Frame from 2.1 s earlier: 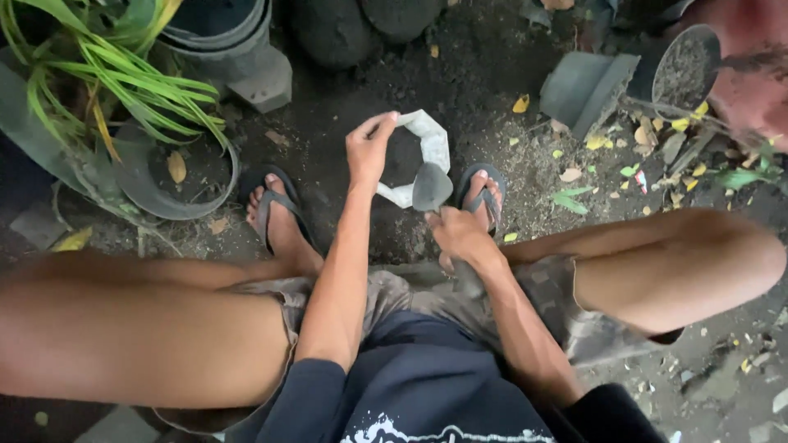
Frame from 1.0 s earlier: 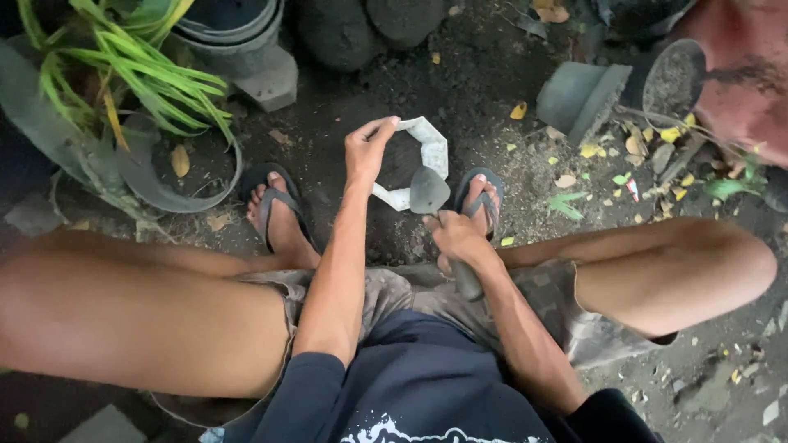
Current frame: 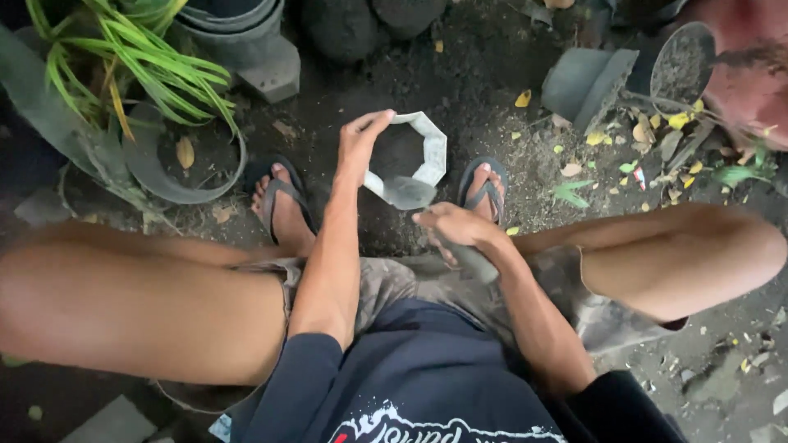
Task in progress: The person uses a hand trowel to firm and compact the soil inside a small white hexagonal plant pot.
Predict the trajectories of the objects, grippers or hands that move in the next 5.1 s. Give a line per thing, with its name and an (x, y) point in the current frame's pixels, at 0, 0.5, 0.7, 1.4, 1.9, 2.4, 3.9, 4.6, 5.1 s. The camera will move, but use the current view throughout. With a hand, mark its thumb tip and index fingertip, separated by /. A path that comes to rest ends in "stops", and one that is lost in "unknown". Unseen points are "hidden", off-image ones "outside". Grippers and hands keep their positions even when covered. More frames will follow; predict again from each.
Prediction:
grey metal hand trowel: (421, 206) (436, 199) (418, 202) (453, 189) (437, 195) (423, 205) (432, 174) (391, 174) (386, 168)
small white faceted plant pot: (404, 159) (405, 157) (406, 160) (411, 160) (412, 157) (413, 166) (374, 147) (379, 144) (383, 144)
left hand: (391, 116)/(389, 115) (395, 118)/(393, 116) (398, 118)/(396, 116) (408, 119)/(404, 118) (409, 115)/(405, 114) (413, 121)/(409, 120) (344, 134)/(350, 117) (358, 100)/(359, 96) (360, 101)/(362, 102)
right hand: (421, 222)/(433, 240) (437, 212)/(445, 229) (422, 221)/(431, 236) (448, 198)/(461, 217) (434, 206)/(444, 214) (419, 219)/(428, 233) (427, 196)/(425, 204) (387, 188)/(388, 206) (382, 183)/(385, 200)

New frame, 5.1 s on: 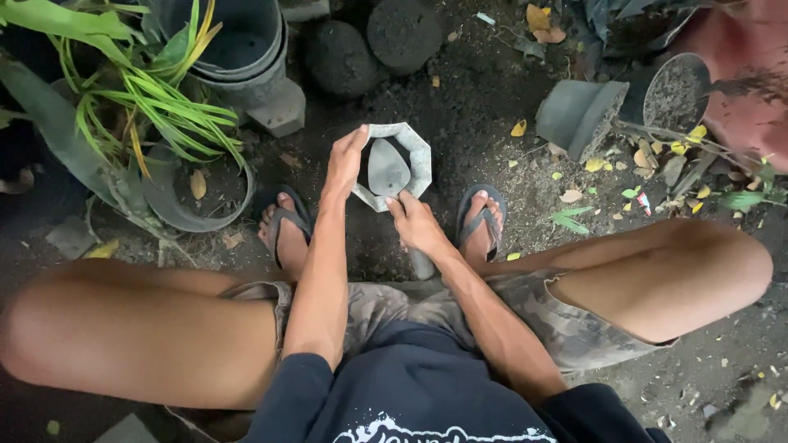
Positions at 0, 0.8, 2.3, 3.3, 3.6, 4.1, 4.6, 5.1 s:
left hand: (366, 127)/(368, 127) (366, 127)/(370, 126) (374, 130)/(377, 131) (378, 134)/(384, 132) (367, 139)/(374, 136) (371, 132)/(372, 133) (380, 133)/(381, 131) (367, 141)/(372, 139)

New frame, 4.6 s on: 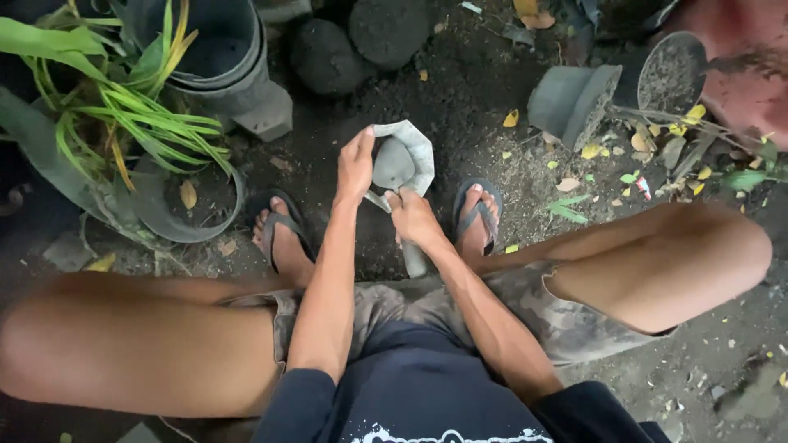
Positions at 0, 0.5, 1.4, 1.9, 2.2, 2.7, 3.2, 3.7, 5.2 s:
grey metal hand trowel: (396, 183) (384, 196) (392, 190) (380, 201) (412, 190) (403, 191) (381, 204) (414, 194) (401, 204)
small white faceted plant pot: (394, 165) (389, 173) (388, 170) (382, 175) (389, 168) (393, 170) (390, 171) stops
right hand: (388, 199)/(392, 208) (384, 208)/(384, 221) (385, 206)/(391, 211) (388, 213)/(388, 225) (407, 203)/(411, 217) (396, 203)/(401, 217) (380, 218)/(384, 235) (411, 210)/(417, 222) (400, 217)/(401, 232)

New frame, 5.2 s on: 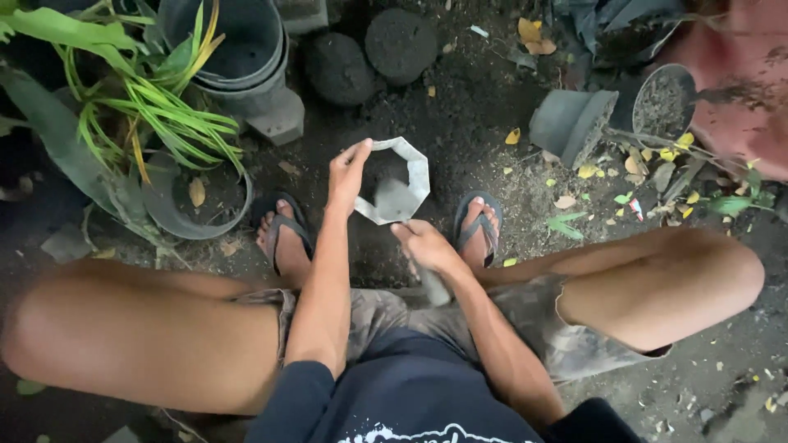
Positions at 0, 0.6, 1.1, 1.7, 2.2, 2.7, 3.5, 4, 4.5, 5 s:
grey metal hand trowel: (400, 214) (408, 203) (388, 221) (422, 204) (414, 205) (412, 203) (395, 218) (425, 215) (414, 210) (399, 220)
left hand: (372, 141)/(369, 144) (374, 141)/(371, 143) (381, 146)/(378, 146) (383, 139)/(381, 139) (389, 139)/(387, 139) (387, 137)/(386, 137) (375, 139)/(375, 137) (381, 142)/(380, 141) (390, 143)/(385, 143) (380, 144)/(380, 143)
right hand: (399, 227)/(399, 242) (398, 217)/(405, 230) (386, 234)/(391, 253) (417, 218)/(421, 232) (407, 219)/(410, 230) (406, 219)/(410, 231) (394, 234)/(398, 250) (417, 233)/(421, 247) (409, 227)/(412, 239) (400, 238)/(401, 253)

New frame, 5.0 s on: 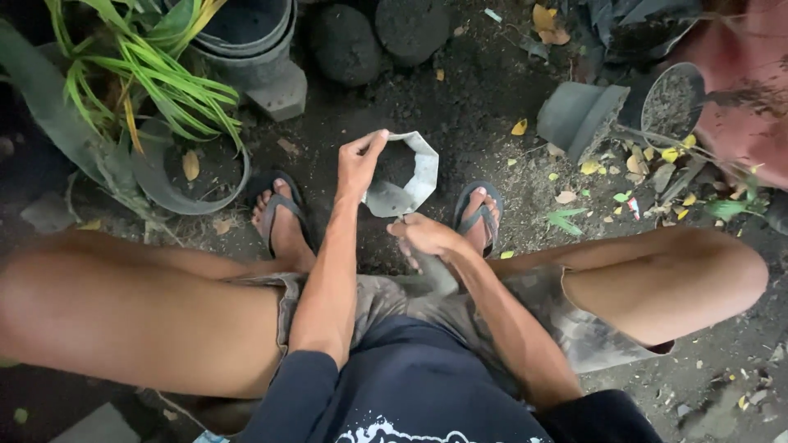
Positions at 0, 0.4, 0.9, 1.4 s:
grey metal hand trowel: (398, 212) (425, 207) (415, 203) (401, 215)
right hand: (397, 230)/(398, 246) (419, 220)/(433, 239) (412, 217)/(419, 223) (400, 230)/(409, 252)

